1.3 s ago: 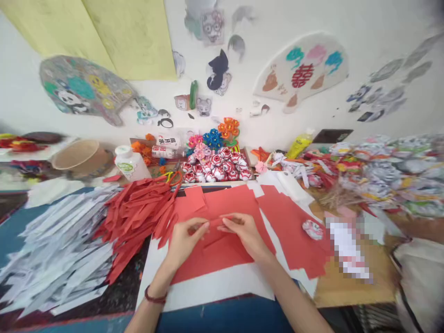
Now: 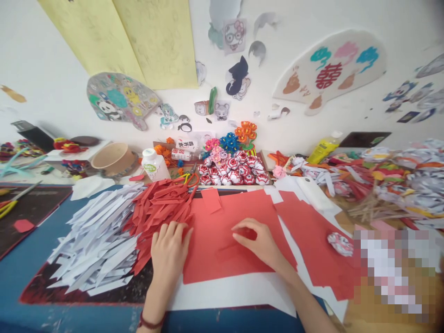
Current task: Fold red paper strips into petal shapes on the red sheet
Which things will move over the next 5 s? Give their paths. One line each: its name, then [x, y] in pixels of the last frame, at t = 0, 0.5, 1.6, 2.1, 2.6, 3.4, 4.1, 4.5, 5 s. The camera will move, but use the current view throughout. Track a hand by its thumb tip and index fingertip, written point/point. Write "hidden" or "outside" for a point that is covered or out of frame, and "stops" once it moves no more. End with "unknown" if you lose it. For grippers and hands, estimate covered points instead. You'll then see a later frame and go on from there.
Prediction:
red paper strip: [228, 242] [228, 246] [236, 233] stops
left hand: [188, 228]/[185, 227] [173, 210]/[173, 206] [234, 224]/[235, 233] [236, 229]/[237, 231] [233, 224]/[236, 227] [230, 221]/[231, 217] [229, 222]/[229, 223] [229, 225]/[227, 225] [229, 221]/[228, 226]
right hand: [235, 233]/[235, 232] [231, 239]/[231, 241] [245, 219]/[242, 230] [244, 224]/[242, 229] [248, 227]/[247, 227] [249, 223]/[245, 216] [251, 223]/[241, 219] [258, 229]/[238, 219] [244, 224]/[239, 221]

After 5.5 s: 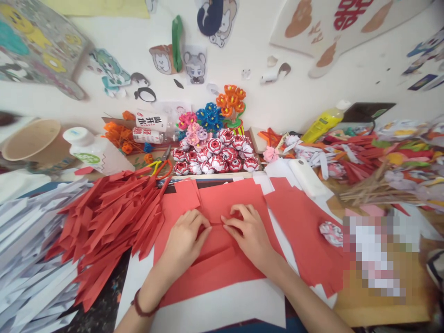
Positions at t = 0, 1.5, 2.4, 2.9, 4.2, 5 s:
left hand: [208, 226]/[208, 230] [206, 225]/[204, 225] [212, 227]/[210, 221] [204, 226]/[206, 221] [209, 224]/[211, 223] [216, 224]/[214, 221]
right hand: [227, 222]/[222, 223] [221, 225]/[223, 224] [223, 224]/[222, 224] [224, 225]/[222, 224] [239, 228]/[227, 213] [241, 232]/[226, 221]

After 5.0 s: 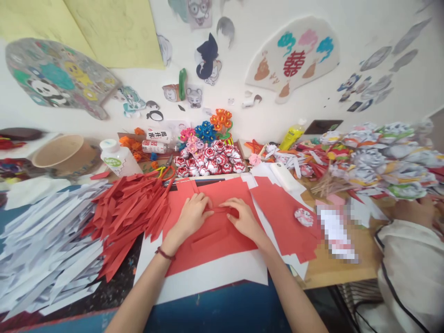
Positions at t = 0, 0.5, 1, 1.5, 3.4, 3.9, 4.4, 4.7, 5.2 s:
red paper strip: [216, 220] [215, 221] [214, 224] [215, 223] [213, 230] [208, 244] [207, 236] [211, 229] [211, 227]
left hand: [212, 211]/[211, 209] [208, 212]/[207, 215] [206, 219]/[208, 219] [212, 215]/[208, 216] [201, 232]/[209, 230] [197, 233]/[207, 233] [200, 229]/[208, 230] [204, 218]/[209, 221] [204, 210]/[201, 216]

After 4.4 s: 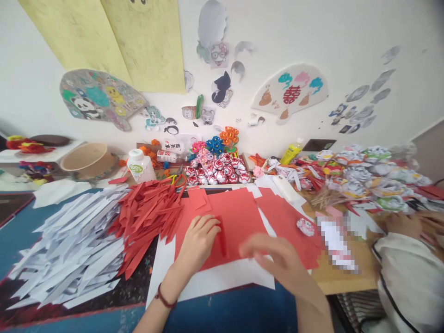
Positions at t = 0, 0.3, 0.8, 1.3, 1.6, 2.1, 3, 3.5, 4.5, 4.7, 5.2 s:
left hand: [214, 231]/[221, 232] [217, 222]/[221, 225] [215, 215]/[213, 220] [215, 216]/[218, 217] [215, 217]/[220, 213] [214, 216]/[220, 211] [214, 217]/[221, 212] stops
right hand: [262, 258]/[253, 251] [221, 216]/[221, 221] [224, 215]/[225, 221] [227, 214]/[228, 219] [229, 213]/[224, 217] [231, 215]/[224, 212] [227, 211]/[224, 215] [227, 214]/[222, 213] [230, 218]/[219, 212] stops

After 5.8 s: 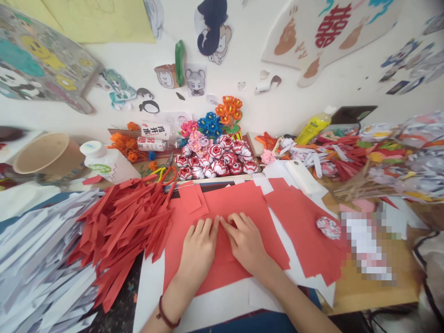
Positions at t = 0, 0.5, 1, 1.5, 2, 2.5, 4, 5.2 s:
red paper strip: [223, 242] [222, 243] [223, 243] [224, 243] [224, 244] [222, 256] [224, 242] [220, 238]
left hand: [210, 233]/[218, 218] [212, 232]/[215, 225] [212, 232]/[215, 227] [212, 232]/[215, 225] [213, 229]/[213, 230] [219, 229]/[215, 237] [215, 224]/[214, 231] [210, 227]/[218, 218]
right hand: [234, 228]/[219, 219] [232, 229]/[220, 219] [235, 232]/[219, 217] [241, 235]/[225, 222] [242, 236]/[227, 225] [229, 228]/[227, 225] [228, 221]/[232, 235] [231, 222]/[221, 217]

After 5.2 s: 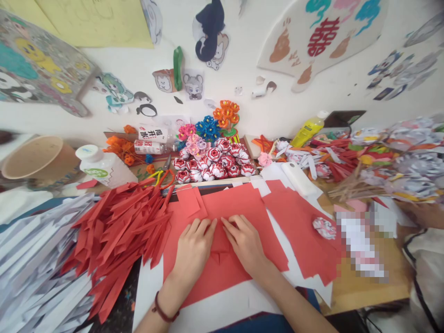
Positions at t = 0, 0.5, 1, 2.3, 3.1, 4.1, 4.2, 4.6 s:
right hand: [230, 225]/[220, 220] [230, 226]/[219, 221] [230, 226]/[222, 220] [230, 231]/[220, 223] [232, 233]/[222, 220] [231, 229]/[221, 218] [230, 228]/[221, 218] [229, 230]/[230, 235]

